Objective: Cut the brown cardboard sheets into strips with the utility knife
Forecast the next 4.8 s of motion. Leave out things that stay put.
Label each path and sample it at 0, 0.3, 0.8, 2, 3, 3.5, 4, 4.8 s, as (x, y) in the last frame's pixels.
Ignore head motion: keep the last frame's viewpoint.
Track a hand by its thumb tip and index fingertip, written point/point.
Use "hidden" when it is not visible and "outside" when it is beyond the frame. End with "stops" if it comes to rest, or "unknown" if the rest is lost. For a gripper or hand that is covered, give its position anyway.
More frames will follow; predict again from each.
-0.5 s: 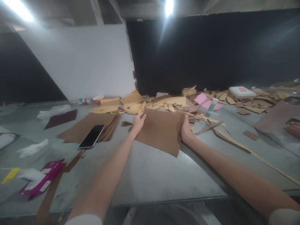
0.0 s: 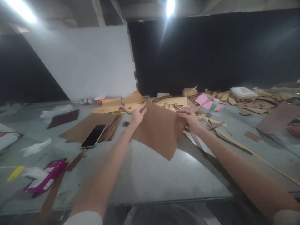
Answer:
stack of brown cardboard sheets: (159, 129) (163, 133) (162, 111) (157, 120) stops
left hand: (147, 109)/(148, 106) (158, 105)/(161, 98) unknown
right hand: (178, 114)/(177, 114) (172, 125)/(171, 123) (175, 112)/(174, 111) (177, 111)/(172, 109) (179, 111)/(172, 110) stops

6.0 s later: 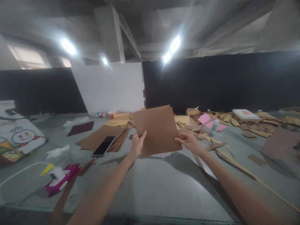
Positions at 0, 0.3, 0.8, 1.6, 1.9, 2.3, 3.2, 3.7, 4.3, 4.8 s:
stack of brown cardboard sheets: (157, 131) (158, 133) (160, 142) (161, 155) stops
yellow utility knife: hidden hidden hidden (186, 140) (186, 140) (186, 140) (176, 144) (174, 143) (173, 143) (175, 147)
left hand: (146, 131)/(146, 132) (147, 131)/(146, 133) (151, 137)/(148, 136) (148, 145)/(145, 139) (168, 143)/(168, 139) (168, 143)/(169, 143) (168, 141)/(169, 136) stops
right hand: (175, 138)/(182, 143) (175, 138)/(182, 143) (173, 138)/(177, 144) (174, 151)/(179, 154) (176, 151)/(178, 154) (184, 141)/(188, 138) (176, 144)/(175, 140) (174, 144)/(173, 139) (175, 145)/(173, 140) (177, 149)/(175, 143)

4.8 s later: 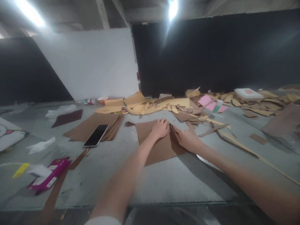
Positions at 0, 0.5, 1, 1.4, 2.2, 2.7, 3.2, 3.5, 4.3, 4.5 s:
yellow utility knife: (175, 132) (178, 137) (182, 143) (185, 147) (196, 163) (208, 179) (201, 147) (198, 134) (205, 137) (207, 138)
thin cardboard sliver: hidden hidden hidden hidden hidden (181, 138) hidden hidden (178, 125) hidden
left hand: (168, 126)/(168, 123) (169, 126)/(168, 122) (169, 126)/(168, 122) (174, 129)/(169, 122) (174, 129)/(169, 121) (174, 129)/(169, 121) (171, 127)/(169, 121) (168, 126)/(168, 121) stops

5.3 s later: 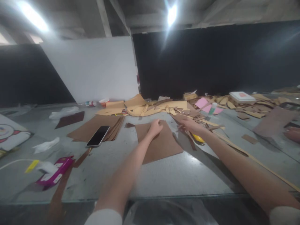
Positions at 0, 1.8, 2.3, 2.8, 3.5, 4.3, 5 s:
stack of brown cardboard sheets: (157, 141) (151, 146) (153, 149) (155, 145) stops
yellow utility knife: (197, 137) (197, 137) (197, 137) (197, 137) (197, 137) (193, 133) (169, 134)
left hand: (161, 126)/(163, 120) (160, 126)/(156, 124) (164, 134)/(159, 132) (162, 128)/(162, 128) (161, 126)/(163, 123) (164, 131)/(167, 133) (164, 129)/(167, 126)

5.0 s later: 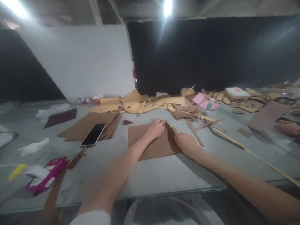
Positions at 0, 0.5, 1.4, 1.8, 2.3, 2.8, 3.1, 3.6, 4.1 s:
yellow utility knife: (171, 131) (171, 130) (170, 130) (171, 132) (174, 137) (180, 147) (184, 153) (195, 172) (206, 167)
right hand: (175, 136)/(172, 128) (172, 132)/(170, 125) (171, 131)/(168, 123) (172, 133)/(169, 125) (176, 138)/(173, 131) (181, 148)/(176, 138) (185, 155)/(180, 144) (194, 175)/(187, 158) (204, 173)/(198, 155)

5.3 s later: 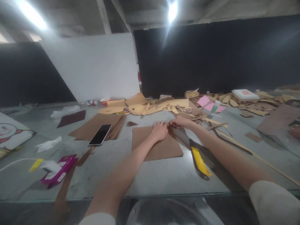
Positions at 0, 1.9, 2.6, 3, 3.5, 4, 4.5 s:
stack of brown cardboard sheets: (156, 142) (156, 142) (156, 142) (159, 138) (165, 125) (167, 121) (167, 120)
left hand: (166, 129)/(168, 124) (166, 128)/(168, 123) (166, 128)/(168, 124) (155, 118)/(155, 110) (149, 121)/(149, 122) (150, 120)/(148, 119) (145, 118)/(148, 115)

